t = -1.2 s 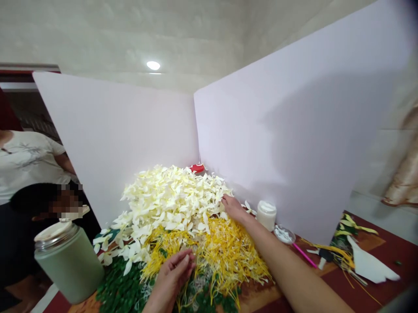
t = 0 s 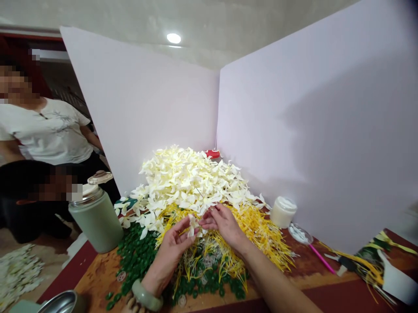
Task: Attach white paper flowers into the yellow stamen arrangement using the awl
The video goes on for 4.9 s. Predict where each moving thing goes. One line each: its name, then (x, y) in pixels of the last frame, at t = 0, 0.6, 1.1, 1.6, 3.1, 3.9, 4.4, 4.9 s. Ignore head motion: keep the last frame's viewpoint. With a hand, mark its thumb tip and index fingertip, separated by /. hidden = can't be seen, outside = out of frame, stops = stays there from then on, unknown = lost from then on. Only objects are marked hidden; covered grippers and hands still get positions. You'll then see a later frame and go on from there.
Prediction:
layered white paper flower: (193, 227) (194, 222) (187, 227) (187, 228) (194, 231) (191, 233) (189, 234) (185, 222)
pink-handled awl: hidden hidden hidden hidden hidden hidden (208, 233) (191, 221)
left hand: (197, 233)/(194, 214) (184, 222)/(184, 223) (184, 223)/(184, 221) (184, 224)/(182, 218) (196, 232)/(199, 222) unknown
right hand: (208, 205)/(208, 212) (207, 221)/(207, 229) (203, 228)/(202, 236) stops

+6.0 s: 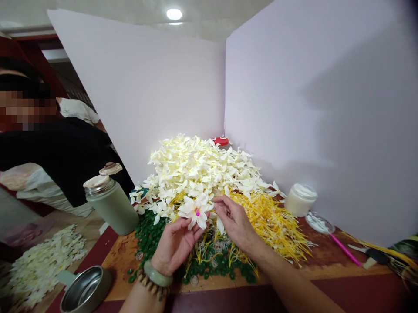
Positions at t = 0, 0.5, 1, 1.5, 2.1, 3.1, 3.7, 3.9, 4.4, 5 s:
pink-handled awl: (198, 213) (191, 209) (198, 211) (198, 211) (201, 219) (203, 228) (204, 220) (202, 223) (206, 224) (207, 224)
left hand: (193, 220)/(195, 214) (191, 215)/(196, 207) (195, 217)/(199, 210) (198, 219)/(201, 208) (201, 217)/(204, 208) (202, 219)/(204, 219) (200, 218)/(202, 220) (194, 212)/(198, 219) (198, 218)/(196, 221) (205, 223)/(208, 216)
right hand: (215, 206)/(211, 205) (203, 221)/(204, 222) (206, 220)/(205, 226) (208, 219)/(207, 223) (205, 220)/(207, 224) (213, 215)/(214, 226) (213, 215)/(216, 226) (212, 216)/(214, 225) (214, 214)/(218, 225) (213, 214)/(211, 221)

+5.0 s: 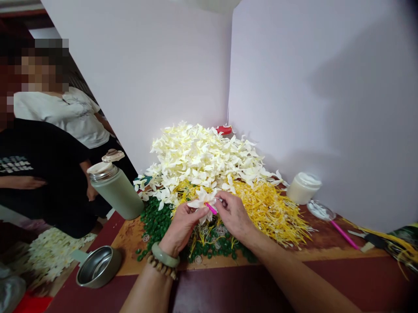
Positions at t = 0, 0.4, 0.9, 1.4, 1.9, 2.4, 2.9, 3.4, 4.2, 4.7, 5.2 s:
layered white paper flower: (204, 202) (205, 205) (202, 201) (203, 205) (206, 201) (198, 198) (202, 200) (208, 195) (209, 197) (208, 202) (214, 209)
pink-handled awl: (212, 209) (207, 209) (211, 207) (210, 208) (218, 199) (199, 196) (205, 200) (218, 193) hidden hidden hidden
left hand: (209, 208)/(212, 202) (207, 205)/(211, 206) (207, 204)/(208, 206) (204, 202)/(205, 211) (198, 197)/(207, 199) (191, 194)/(197, 189) (192, 194)/(202, 192) (179, 194)/(187, 188) (192, 199)/(193, 196) (205, 202)/(208, 195) unknown
right hand: (217, 200)/(215, 206) (215, 199)/(216, 207) (208, 209)/(206, 208) (210, 208)/(206, 210) (216, 202)/(210, 202) (233, 187)/(229, 183) (209, 209)/(205, 210) (218, 195)/(213, 197) (210, 205)/(211, 206) (205, 208)/(205, 210) (276, 196)/(270, 197)

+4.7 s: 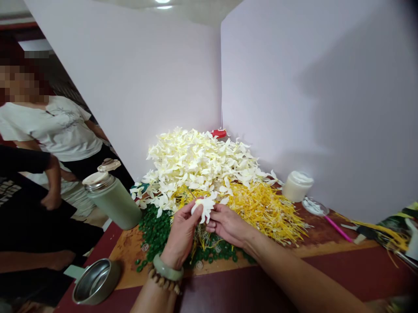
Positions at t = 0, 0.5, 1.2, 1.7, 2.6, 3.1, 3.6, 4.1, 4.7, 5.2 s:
layered white paper flower: (205, 206) (211, 213) (219, 222) (223, 224) (220, 220) (219, 218) (218, 215) stops
pink-handled awl: (338, 228) (338, 228) (323, 219) (244, 223) (246, 227) (245, 226) (246, 227) (248, 229) (243, 232) (258, 233)
right hand: (202, 212)/(202, 215) (270, 196)/(264, 197) (319, 220)/(316, 222) (249, 226)/(247, 233) (251, 230)/(243, 231) (250, 232)/(242, 230) (250, 233)/(242, 230) (252, 237)/(244, 233) (248, 238)/(241, 235) (264, 242)/(255, 237)

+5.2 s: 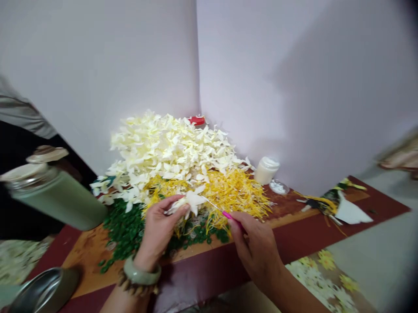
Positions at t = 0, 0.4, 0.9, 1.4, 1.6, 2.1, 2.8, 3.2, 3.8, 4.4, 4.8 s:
pink-handled awl: hidden hidden (179, 216) (183, 218) (183, 219) (181, 218) (182, 225) stops
pink-handled awl: (228, 216) (294, 195) hidden hidden hidden hidden (287, 198) stops
single white paper petal piece: hidden hidden hidden hidden (215, 137) (211, 124) (187, 187) (188, 187) (187, 187) stops
left hand: (189, 206)/(184, 197) (188, 202)/(182, 192) (186, 201)/(183, 195) (190, 204)/(189, 199) (189, 202)/(190, 199) (189, 201)/(187, 199) (191, 208)/(194, 208) (191, 207)/(193, 209) (190, 206)/(192, 208) (188, 204)/(190, 202) (187, 204)/(191, 205)
right hand: (234, 223)/(226, 219) (295, 194)/(295, 197) (274, 181)/(271, 180) (219, 148)/(220, 149) (211, 139)/(212, 134) (204, 127)/(204, 128) (187, 175)/(177, 182) (190, 174)/(179, 177) (190, 174)/(179, 174) (189, 181)/(180, 179) (193, 180)/(186, 179)

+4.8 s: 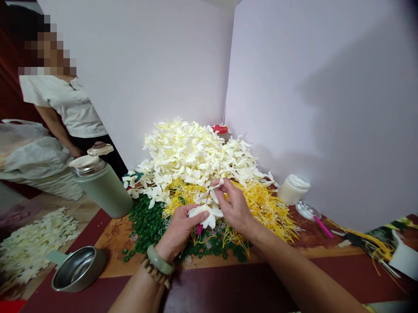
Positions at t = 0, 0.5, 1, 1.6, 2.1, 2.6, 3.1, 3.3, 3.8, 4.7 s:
layered white paper flower: (207, 214) (202, 210) (204, 211) (199, 206) (200, 206) (202, 207) (198, 206) (196, 206) (197, 205) (198, 197)
pink-handled awl: (200, 230) (197, 226) (197, 225) (196, 224) (195, 222) (199, 225) (195, 222) (192, 222) (193, 220) (203, 210)
single white paper petal piece: (209, 192) (205, 199) (204, 202) (202, 199) (200, 200) (202, 201) (198, 201) (196, 201) (197, 201) hidden
left hand: (210, 212)/(212, 213) (206, 210)/(205, 214) (206, 211)/(209, 210) (205, 209)/(206, 210) (202, 207)/(205, 201) (204, 210)/(205, 205) (202, 207)/(196, 187) (201, 208)/(198, 191) (202, 206)/(199, 191) (188, 196)/(201, 201)
right hand: (217, 189)/(210, 187) (212, 198)/(207, 200) (214, 201)/(208, 197) (206, 204)/(202, 195) (213, 204)/(204, 199) (216, 202)/(207, 201) (211, 207)/(203, 206) (208, 210)/(202, 212) (210, 210)/(201, 211) (209, 201)/(205, 197)

